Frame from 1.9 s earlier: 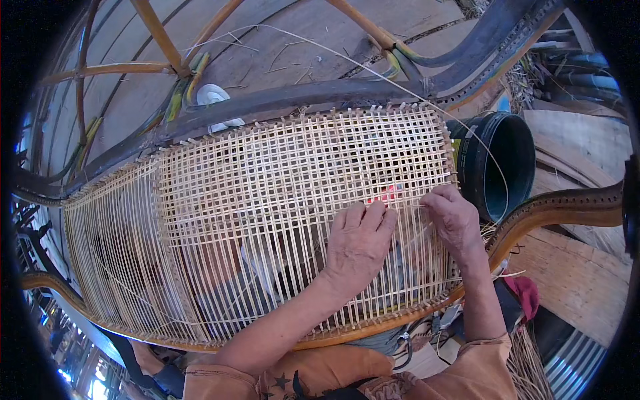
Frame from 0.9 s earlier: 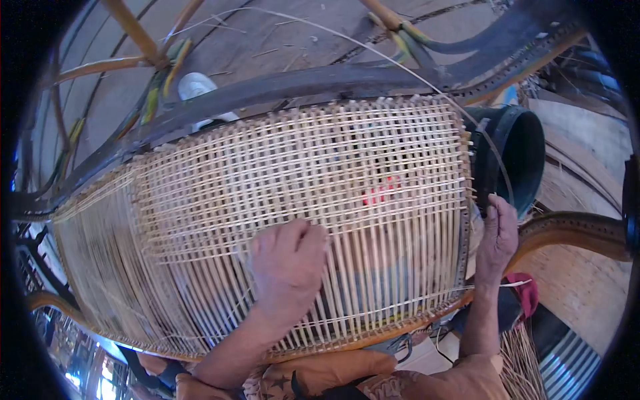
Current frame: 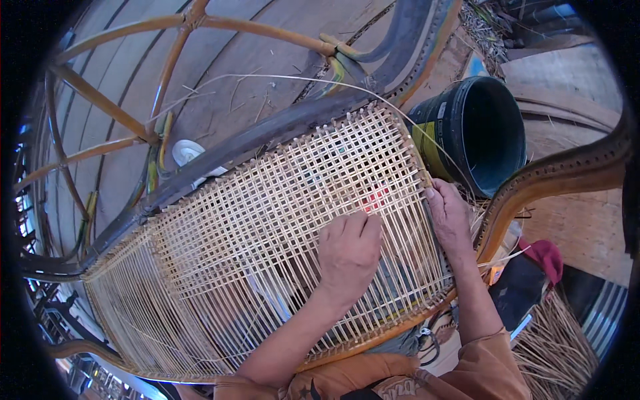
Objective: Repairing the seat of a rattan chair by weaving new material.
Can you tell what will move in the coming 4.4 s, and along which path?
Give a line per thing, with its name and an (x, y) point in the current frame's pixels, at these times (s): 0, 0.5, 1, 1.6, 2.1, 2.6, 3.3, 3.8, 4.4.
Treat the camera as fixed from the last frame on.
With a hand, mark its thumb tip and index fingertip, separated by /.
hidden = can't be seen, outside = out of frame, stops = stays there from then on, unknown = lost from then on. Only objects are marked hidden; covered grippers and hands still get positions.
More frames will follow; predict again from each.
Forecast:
long thin rattan strand: (345, 85) (348, 87) (340, 83) (312, 78) (309, 76) (315, 77) (306, 77) (287, 71) (311, 76)
left hand: (378, 235)/(378, 223) (386, 219)/(386, 214) (389, 217)/(392, 208) (348, 236)/(347, 228) (348, 234)/(348, 226) (347, 235)/(349, 226) (370, 225)/(370, 218) (351, 249)/(347, 249) (240, 278)/(236, 273)
right hand: (430, 190)/(430, 181) (427, 190)/(429, 182) (427, 190)/(428, 181) (430, 184)/(427, 178) stops

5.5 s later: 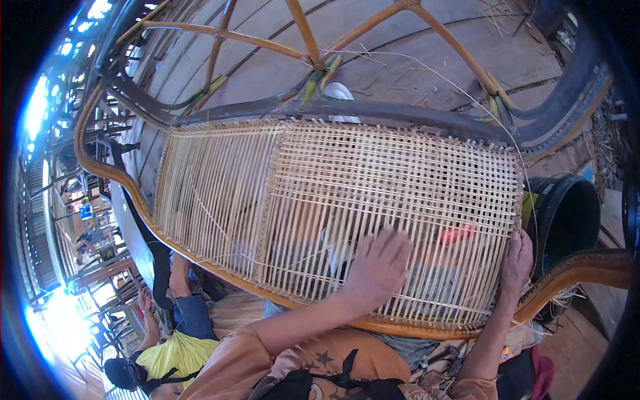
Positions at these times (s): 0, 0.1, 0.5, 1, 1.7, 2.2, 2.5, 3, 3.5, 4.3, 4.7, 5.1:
long thin rattan strand: (470, 97) (471, 97) (469, 96) (465, 92) (467, 92) (388, 93) (250, 122) (126, 171) (417, 357) (390, 345) (377, 338) (374, 302)
left hand: (404, 269)/(408, 245) (398, 275)/(401, 249) (348, 201)/(351, 196) (353, 204)/(359, 198) (388, 206)/(391, 204) (416, 286)/(417, 284) (252, 188)/(252, 190) (137, 180)/(138, 178) (347, 346)/(350, 333) (341, 334)/(350, 320) (339, 323)/(347, 307) (351, 312)/(357, 304)
right hand: (517, 233)/(515, 228) (518, 233)/(516, 228) (517, 232)/(515, 229) (518, 230)/(516, 226) (514, 216)/(514, 213) (523, 262)/(525, 243) (391, 346)/(388, 331) (388, 269)/(382, 262) (492, 368)/(502, 358) (465, 308)/(482, 297) (430, 352)/(448, 327) (400, 352)/(412, 333)

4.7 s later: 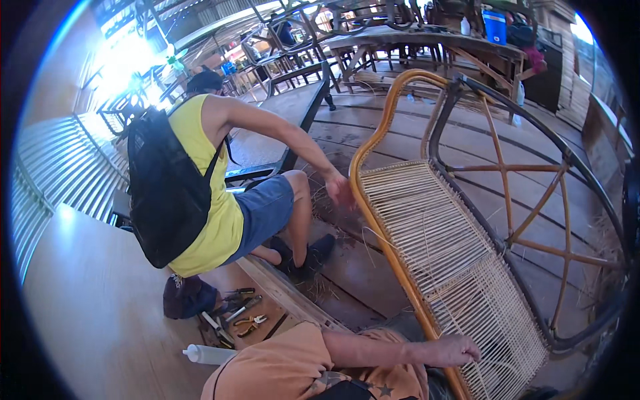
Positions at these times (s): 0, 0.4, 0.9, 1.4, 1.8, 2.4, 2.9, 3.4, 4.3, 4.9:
long thin rattan strand: (480, 378) (491, 358) (467, 377) (511, 367) (547, 353) (517, 355) (494, 354) (459, 361) (422, 349) (375, 327)
left hand: (471, 358)/(477, 352) (469, 359)/(464, 361) (472, 362)/(471, 368) (494, 376)/(490, 379) (507, 361)/(505, 357) (484, 365)/(483, 361) (467, 353)/(465, 353) (454, 358)/(452, 357) (408, 348)/(410, 348) (420, 321)/(422, 312)
right hand: outside outside/(484, 391) outside/(461, 395) outside/(465, 390) outside/(486, 393) (495, 388)/(500, 391) (484, 385)/(485, 379) (473, 366)/(469, 361) (488, 363)/(481, 368) (482, 360)/(475, 360)

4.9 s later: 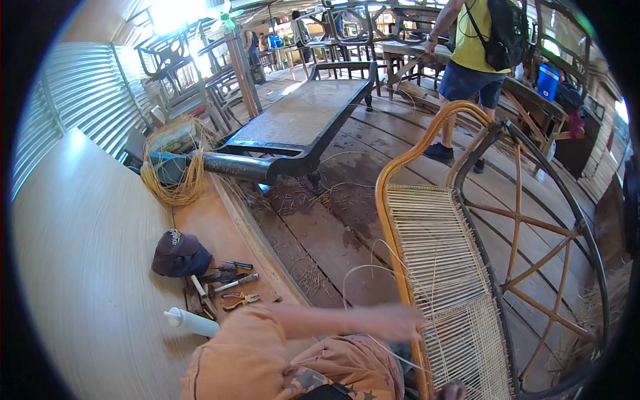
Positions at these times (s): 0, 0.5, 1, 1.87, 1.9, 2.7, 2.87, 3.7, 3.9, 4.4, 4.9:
long thin rattan strand: (365, 335) (347, 280) (379, 341) (386, 334) (386, 327) (412, 332) (413, 329) (442, 256) (449, 254) (436, 324) (437, 324)
small dark-handled knife: hidden hidden (445, 391) outside outside hidden hidden hidden hidden hidden hidden
left hand: (411, 339)/(414, 331) (415, 375)/(409, 375) (379, 334)/(387, 324) (372, 341)/(374, 339) (364, 331)/(366, 330) outside (432, 395)/(427, 391) (561, 211)/(571, 186) (467, 290)/(469, 289) (419, 317)/(425, 315) (421, 316)/(429, 315)
right hand: (458, 388)/(451, 387) (452, 389)/(449, 382) (457, 378)/(454, 379) outside outside outside outside outside (463, 352)/(465, 350) (451, 335)/(449, 333) (448, 333)/(447, 332)

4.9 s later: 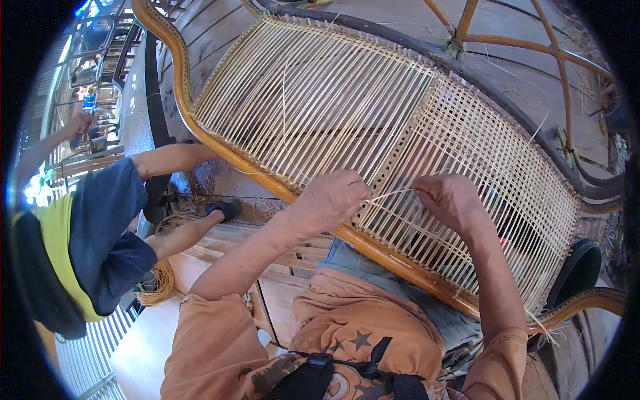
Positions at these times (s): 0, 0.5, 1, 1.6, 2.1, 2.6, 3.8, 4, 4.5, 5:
long thin rattan strand: (392, 193) (389, 195) (386, 200) (468, 158) (504, 153) (523, 90) (360, 96) (371, 92) (370, 73) (344, 83)
doubled rattan guide strand: (440, 240) (440, 240) (440, 240) (430, 234) (427, 233) (439, 241) (460, 243) (460, 247) (458, 239) (455, 242)
left hand: (359, 204)/(365, 197) (360, 204)/(366, 195) (360, 204)/(366, 195) (361, 209)/(358, 198) (352, 210)/(351, 200) (358, 218)/(366, 207) (362, 188)/(357, 181) (366, 186)/(357, 181) (358, 179)/(355, 175) (364, 174)/(357, 168)
right hand: (419, 191)/(419, 187) (414, 201)/(411, 197) (404, 199)/(404, 195) (386, 193)/(392, 188) (395, 202)/(400, 198) (369, 176)/(376, 177) (535, 314)/(537, 315) (543, 320)/(546, 322) (549, 325)/(552, 330) (543, 322)/(546, 323)

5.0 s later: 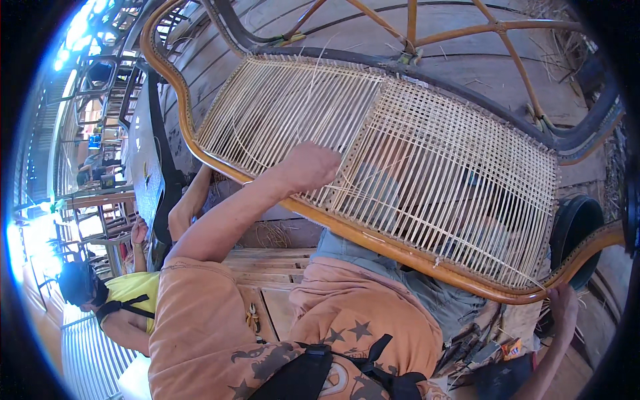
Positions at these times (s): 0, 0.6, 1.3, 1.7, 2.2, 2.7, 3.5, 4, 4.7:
long thin rattan strand: (308, 100) (348, 167) (415, 209) (414, 205) (426, 212) (424, 211) (422, 170) (410, 155) (410, 155)
doubled rattan guide strand: (445, 233) (458, 238) (474, 252) (449, 242) (449, 242) (449, 242) (449, 242) (449, 242) (448, 230)
left hand: (334, 171)/(330, 168) (342, 161)/(331, 158) (327, 160)/(319, 160) (326, 154)/(319, 158) (328, 160)/(317, 164) (330, 162)/(319, 162) (342, 122)/(327, 120) (228, 53)/(226, 55) (325, 197)/(319, 190)
right hand: (553, 292)/(557, 292) (579, 301)/(583, 302) (587, 299)/(591, 290) (535, 280)/(540, 282) (573, 305)/(576, 312) (545, 281)/(545, 279) (563, 226)/(564, 226) (563, 251)/(571, 243) (570, 282)/(572, 279)

